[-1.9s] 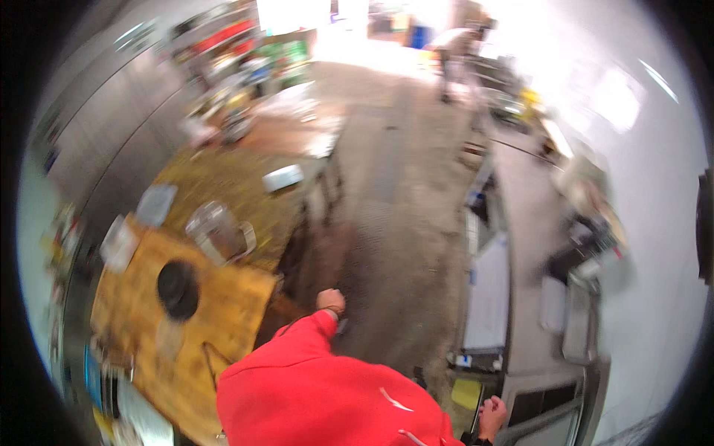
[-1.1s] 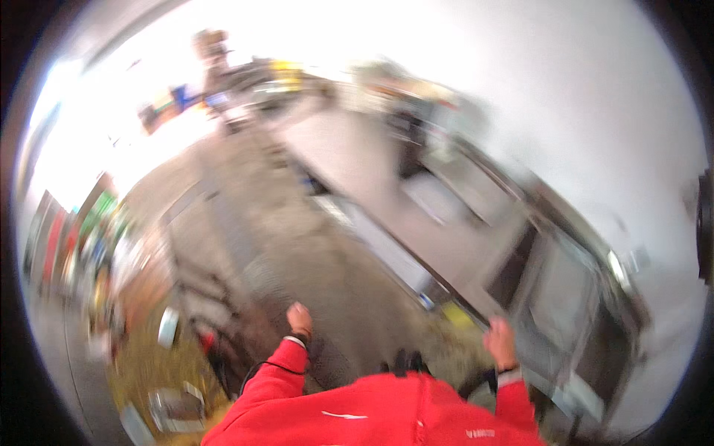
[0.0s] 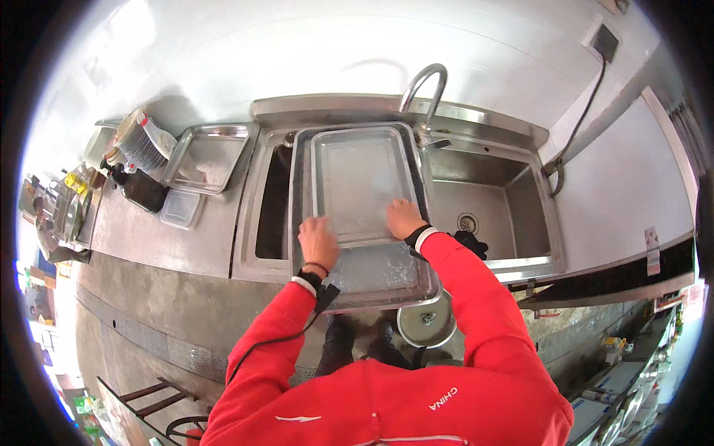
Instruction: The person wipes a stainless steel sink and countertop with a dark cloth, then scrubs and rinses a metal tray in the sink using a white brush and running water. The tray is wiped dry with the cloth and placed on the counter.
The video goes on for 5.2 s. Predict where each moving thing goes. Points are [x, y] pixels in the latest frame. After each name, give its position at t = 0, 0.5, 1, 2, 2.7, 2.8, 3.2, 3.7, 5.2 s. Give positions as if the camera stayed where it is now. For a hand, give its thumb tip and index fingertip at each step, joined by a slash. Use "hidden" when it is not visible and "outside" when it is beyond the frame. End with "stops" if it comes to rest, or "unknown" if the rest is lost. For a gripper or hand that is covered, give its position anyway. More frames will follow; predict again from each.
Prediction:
pair of white plastic rice paddles: [371, 207] [374, 204] [362, 192] [361, 174] [379, 181] [381, 182] [389, 185] [366, 154] [351, 143]
left hand: [331, 234]/[323, 218] [366, 230]/[363, 230] [358, 224]/[360, 231] [361, 201]/[364, 209] [354, 216]/[351, 225] [363, 223]/[360, 228] [361, 226]/[360, 220] [329, 241]/[320, 231] [328, 242]/[323, 238]
right hand: [391, 224]/[390, 212] [383, 202]/[390, 201] [376, 192]/[375, 196] [365, 185]/[363, 184] [390, 200]/[393, 214] [388, 207]/[391, 220] [385, 206]/[384, 215] [371, 170]/[375, 173] [366, 165]/[366, 162]

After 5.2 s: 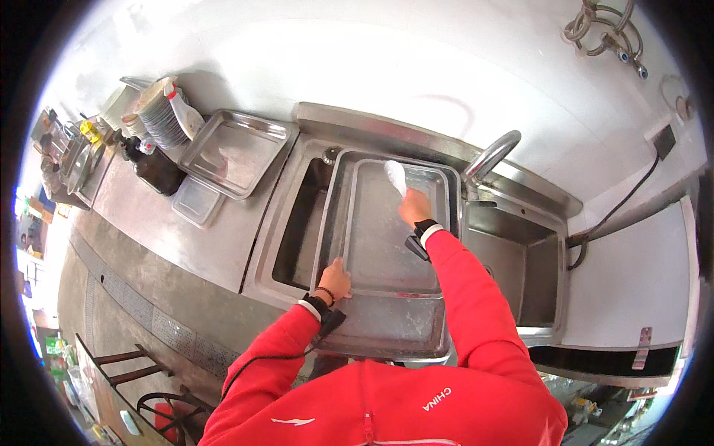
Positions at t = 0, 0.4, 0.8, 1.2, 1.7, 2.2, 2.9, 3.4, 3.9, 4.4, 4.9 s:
pair of white plastic rice paddles: [397, 178] [374, 177] [369, 217] [396, 263] [406, 240] [429, 265] [419, 271] [411, 276] [405, 278] [410, 280] [405, 292]
left hand: [348, 273]/[343, 266] [352, 268]/[347, 265] [345, 269]/[343, 261] [340, 265]/[335, 266] [347, 261]/[339, 262] [382, 310]/[381, 279] [357, 275]/[348, 241] [373, 191]/[359, 161] [440, 199]/[432, 173] [434, 263]/[445, 242] [394, 298]/[405, 279]
right hand: [404, 201]/[405, 197] [389, 197]/[390, 194] [387, 236]/[388, 232] [417, 279]/[417, 274] [421, 264]/[422, 260] [432, 296]/[437, 290] [428, 298]/[431, 295] [422, 304]/[427, 298] [417, 305]/[420, 301] [422, 300]/[426, 296] [418, 309]/[422, 306]

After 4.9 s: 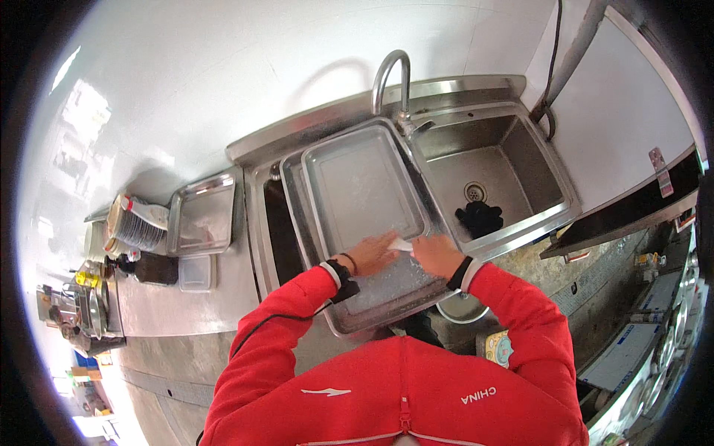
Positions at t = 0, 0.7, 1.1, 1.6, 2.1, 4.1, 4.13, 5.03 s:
small stainless steel tray: [360, 191] [360, 191] [363, 196] [365, 197] [359, 206] [357, 218] stops
pair of white plastic rice paddles: [400, 245] [365, 197] [395, 201] [422, 193] [416, 205] [410, 210] [410, 210] [415, 218]
left hand: [394, 256]/[394, 234] [352, 261]/[342, 237] [366, 266]/[380, 247] [411, 244]/[423, 232] [395, 269]/[398, 263] [416, 269]/[407, 254] [416, 271]/[407, 256] [400, 202]/[389, 188]
right hand: [420, 254]/[423, 249] [386, 216]/[389, 217] [417, 225]/[420, 226] [435, 222]/[442, 222] [415, 236]/[422, 240] [409, 248]/[413, 249] [409, 248]/[412, 249] [412, 252]/[419, 259]

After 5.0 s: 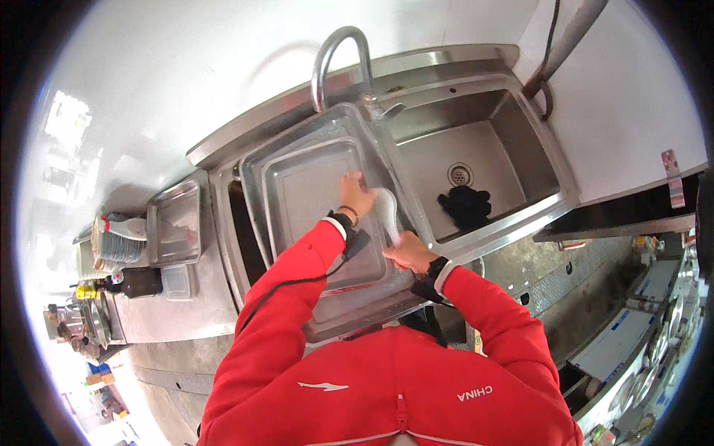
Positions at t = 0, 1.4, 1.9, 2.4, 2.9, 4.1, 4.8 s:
pair of white plastic rice paddles: [387, 214] [345, 200] [334, 188] [245, 210] [197, 238] [190, 244] [190, 244]
dark cloth: [465, 206] [465, 206] [465, 206] [465, 206] [465, 206] [478, 176] [329, 230]
left hand: [373, 193]/[361, 177] [335, 279]/[331, 275] [350, 257]/[349, 253] [270, 240]/[268, 239] [197, 244]/[201, 244] [288, 282]/[272, 265] [302, 268]/[287, 249]
right hand: [384, 252]/[393, 259] [350, 223]/[351, 237] [358, 226]/[363, 219] [337, 280]/[331, 263] [484, 254]/[483, 249] [500, 160]/[493, 163] [353, 201]/[348, 185]

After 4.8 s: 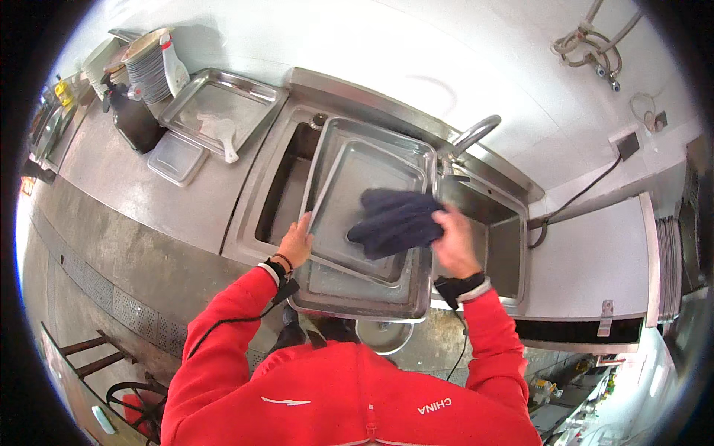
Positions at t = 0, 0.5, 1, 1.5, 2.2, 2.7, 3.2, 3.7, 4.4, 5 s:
dark cloth: [396, 221] [346, 212] [365, 181] [392, 190] [382, 219] [353, 220] [352, 240] [386, 235] [378, 178] [378, 206]
left hand: [308, 237]/[308, 212] [306, 246]/[307, 215] [305, 244]/[305, 214] [301, 241]/[303, 212] [314, 230]/[311, 210] [315, 226]/[314, 210] [313, 230]/[312, 210] [305, 235]/[302, 216] [312, 267]/[305, 271] [296, 251]/[291, 251]
right hand: [436, 214]/[430, 201] [337, 241]/[325, 228] [356, 193]/[347, 174] [387, 194]/[396, 176] [368, 225]/[375, 201] [331, 231]/[341, 208] [352, 273]/[341, 253] [410, 249]/[403, 238] [396, 160]/[399, 149] [409, 211]/[409, 201]

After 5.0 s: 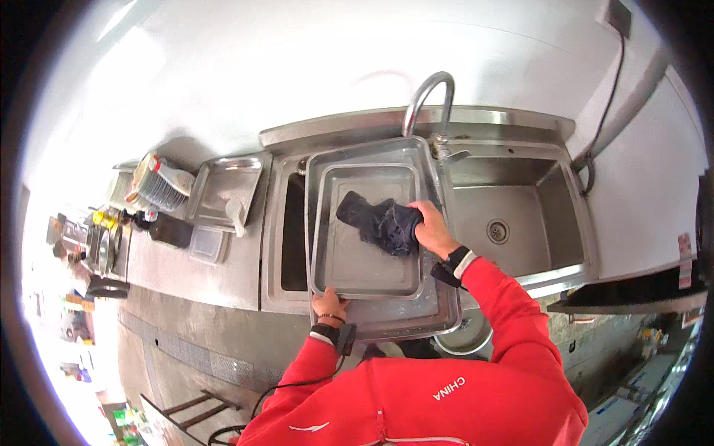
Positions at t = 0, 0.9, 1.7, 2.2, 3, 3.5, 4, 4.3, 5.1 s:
small stainless steel tray: [368, 229] [332, 215] [299, 186] [321, 201] [317, 236] [302, 219] [325, 227] [316, 222] [307, 238]
dark cloth: [383, 223] [415, 240] [408, 235] [412, 236] [390, 240] [391, 213] [351, 200] [324, 256] [394, 204]
left hand: [329, 287]/[327, 288] [265, 249]/[268, 245] [218, 258]/[210, 244] [242, 260]/[236, 251] [257, 295]/[243, 268] [251, 291]/[233, 266] [286, 290]/[268, 260] [268, 284]/[254, 253] [237, 299]/[233, 262]
right hand: [413, 216]/[410, 206] [444, 247]/[439, 231] [433, 242]/[428, 227] [430, 237]/[429, 223] [387, 212]/[389, 211] [396, 186]/[391, 184] [299, 220]/[304, 207] [298, 296]/[292, 283] [385, 230]/[385, 229]

